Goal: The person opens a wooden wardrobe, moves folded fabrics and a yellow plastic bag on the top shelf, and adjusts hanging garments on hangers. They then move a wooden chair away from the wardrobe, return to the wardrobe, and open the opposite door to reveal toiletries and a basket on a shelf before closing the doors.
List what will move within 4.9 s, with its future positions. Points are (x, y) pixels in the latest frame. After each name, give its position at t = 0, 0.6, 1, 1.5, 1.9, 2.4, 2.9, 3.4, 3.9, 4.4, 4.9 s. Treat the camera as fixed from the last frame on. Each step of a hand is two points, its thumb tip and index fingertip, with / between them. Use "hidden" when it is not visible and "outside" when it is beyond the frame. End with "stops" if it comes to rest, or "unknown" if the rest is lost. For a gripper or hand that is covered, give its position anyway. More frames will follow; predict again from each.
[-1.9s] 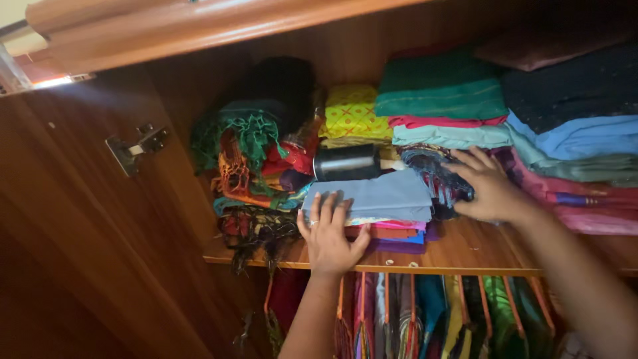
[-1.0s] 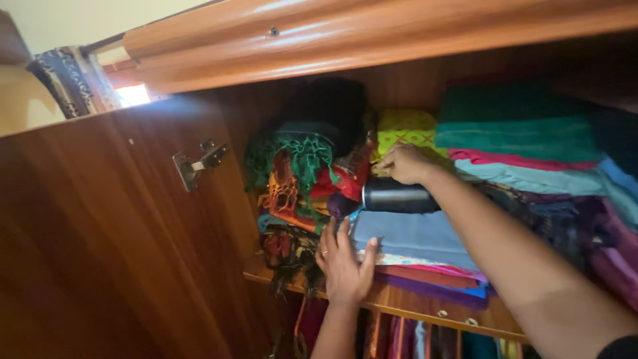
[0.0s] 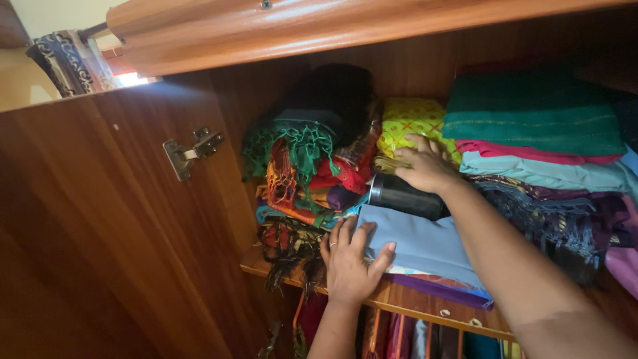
yellow patterned plastic bag: (412, 122) (412, 122) (412, 122) (412, 122) (407, 128) (400, 129) (406, 127) (407, 111) (394, 107) hidden outside
left hand: (393, 246)/(372, 225) (392, 247)/(371, 225) (392, 248)/(370, 225) (392, 249)/(370, 226) (389, 255)/(368, 232) (385, 252)/(364, 229) (386, 253)/(365, 231) (388, 255)/(366, 232) (385, 264)/(360, 242) outside/(254, 350) outside
right hand: (398, 174)/(396, 154) (399, 171)/(416, 131) (400, 171)/(416, 127) (399, 172)/(400, 152) (394, 150)/(406, 135) (403, 159)/(419, 117) (407, 156)/(412, 141) (421, 129)/(428, 122) (451, 97)/(483, 95) (454, 251)/(451, 226) outside

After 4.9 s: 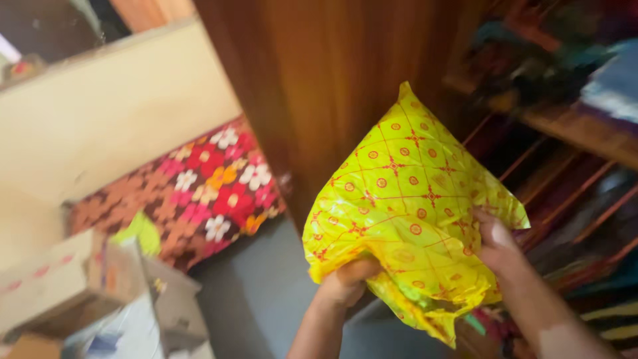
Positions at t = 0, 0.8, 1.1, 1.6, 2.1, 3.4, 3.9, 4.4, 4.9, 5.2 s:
yellow patterned plastic bag: (409, 214) (368, 349) outside (355, 333) (382, 308) (451, 301) (412, 293) (394, 269) (365, 265) (335, 289)
left hand: (376, 267)/(388, 229) (328, 341)/(328, 292) (327, 346)/(330, 298) (313, 303)/(312, 274) (369, 332)/(354, 288) (343, 281)/(349, 276) (358, 311)/(354, 271) (335, 246)/(351, 248) (308, 237)/(326, 245) (316, 244)/(333, 248)
right hand: (462, 203)/(437, 201) (419, 299)/(411, 282) (414, 325)/(412, 311) (412, 267)/(420, 285) (441, 258)/(446, 267) (493, 266)/(491, 251) (445, 254)/(439, 241) (483, 261)/(506, 235) (367, 332)/(376, 296) (374, 334)/(354, 259)

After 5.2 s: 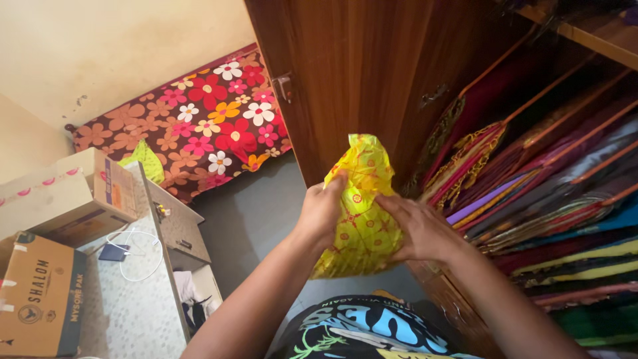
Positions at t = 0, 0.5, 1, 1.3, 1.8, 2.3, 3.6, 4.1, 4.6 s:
yellow patterned plastic bag: (359, 214) (381, 227) (496, 191) (632, 131) outside outside outside outside outside
left hand: (343, 171)/(358, 179) (300, 145)/(308, 161) (425, 163)/(465, 170) (533, 96)/(605, 109) outside outside outside outside outside
right hand: (388, 262)/(377, 192) (415, 253)/(405, 220) (627, 205)/(564, 181) outside outside outside outside outside outside

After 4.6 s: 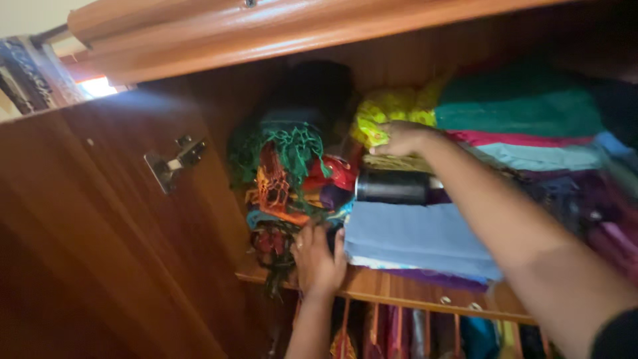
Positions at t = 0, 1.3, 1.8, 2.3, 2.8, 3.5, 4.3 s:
yellow patterned plastic bag: (394, 115) (410, 123) stops
left hand: (341, 232)/(326, 223) (396, 244)/(381, 212) (388, 258)/(377, 222) (381, 276)/(368, 233) (367, 333)/(355, 322) outside outside
right hand: (369, 152)/(377, 124) (520, 245)/(533, 239) (528, 251)/(539, 246) (532, 263)/(534, 259) (535, 259)/(532, 243) outside outside

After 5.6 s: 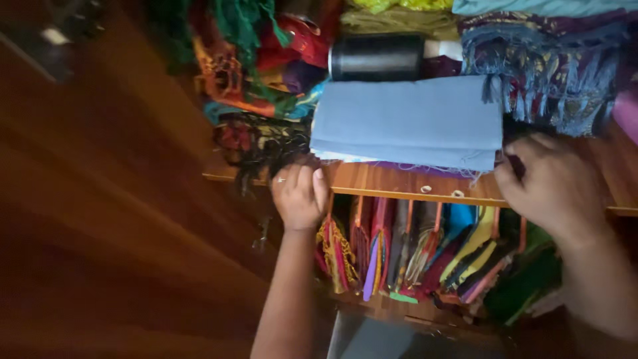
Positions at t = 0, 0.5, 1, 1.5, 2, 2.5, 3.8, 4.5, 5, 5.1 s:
hanger with red yellow-fringed garment: (337, 254) (337, 254) (337, 254) (337, 254) (337, 254) (346, 163) (317, 136) stops
hanger with brown and maroon garment: (359, 234) (359, 234) (359, 234) (359, 234) (359, 234) (359, 234) (359, 234) (376, 146) (368, 161) (368, 161)
hanger with pink and purple garment: (377, 254) (377, 254) (377, 254) (377, 254) (377, 254) (377, 254) (377, 254) (377, 254) (419, 159) (412, 157)
left hand: (321, 170)/(317, 169) (342, 137)/(317, 121) outside (293, 317)/(279, 295) (264, 352)/(261, 349) (297, 313)/(290, 293) (305, 215)/(301, 196) (311, 220)/(309, 200) (313, 200)/(310, 182) (326, 182)/(319, 162)
right hand: (505, 163)/(515, 153) (583, 115)/(590, 137) unknown

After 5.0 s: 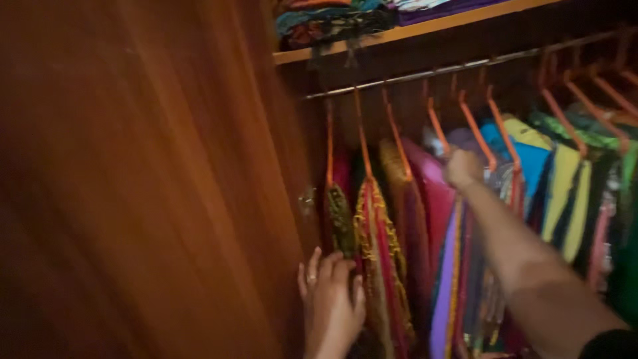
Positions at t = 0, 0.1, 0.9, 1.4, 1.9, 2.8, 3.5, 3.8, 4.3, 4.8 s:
hanger with brown and maroon garment: (409, 224) (409, 224) (391, 215) (389, 212) (387, 212) (382, 218) (388, 209) (388, 213) stops
hanger with pink and purple garment: (444, 249) (436, 248) (418, 240) (420, 229) stops
hanger with silver-grey garment: (478, 249) (478, 249) (478, 249) (445, 201) (449, 217) stops
hanger with grey red-striped garment: (508, 199) (508, 199) (508, 199) (508, 199) (482, 207) (476, 223) (483, 222) stops
dark hanger with turquoise garment: (530, 175) (530, 175) (530, 175) (530, 175) (530, 175) (530, 175) (501, 181) stops
hanger with green, black and pink garment: (601, 219) (601, 219) (601, 219) (601, 219) (601, 219) (601, 219) (601, 219) (589, 183) (578, 196) (569, 220)
left hand: (359, 276)/(352, 258) (368, 257)/(359, 238) (390, 201)/(380, 169) (385, 201)/(378, 169) (376, 186)/(377, 167) (382, 185)/(380, 185) stops
right hand: (449, 163)/(447, 153) (437, 162)/(434, 156) (405, 173)/(415, 156) (442, 166)/(436, 133) (463, 141)/(488, 120) (465, 159)/(465, 140) (496, 140)/(491, 119) (512, 118)/(530, 102) (525, 134)/(521, 113) (544, 124)/(545, 113)

